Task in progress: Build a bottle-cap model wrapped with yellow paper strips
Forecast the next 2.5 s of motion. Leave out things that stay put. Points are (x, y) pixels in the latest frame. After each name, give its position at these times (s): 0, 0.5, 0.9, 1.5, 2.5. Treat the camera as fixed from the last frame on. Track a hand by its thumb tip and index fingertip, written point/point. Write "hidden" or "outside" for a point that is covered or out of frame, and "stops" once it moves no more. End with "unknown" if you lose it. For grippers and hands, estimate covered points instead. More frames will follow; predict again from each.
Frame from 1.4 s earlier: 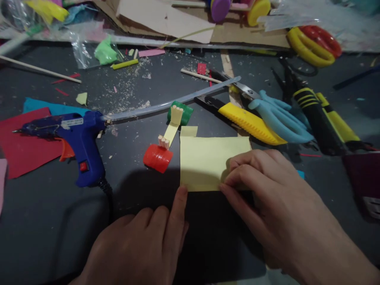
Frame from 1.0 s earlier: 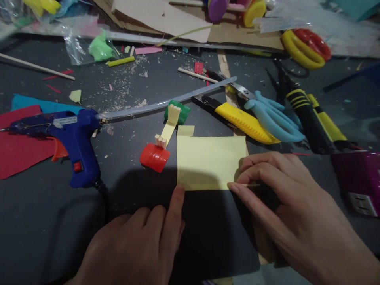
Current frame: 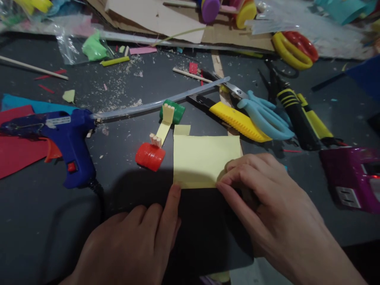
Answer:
left hand: (171, 216)/(176, 185) (173, 215)/(178, 183) (200, 216)/(207, 184) (202, 217)/(208, 185) (194, 223)/(193, 187)
right hand: (223, 179)/(226, 190) (221, 177)/(224, 192) (224, 178)/(226, 192) (229, 176)/(233, 189) (228, 177)/(234, 187)

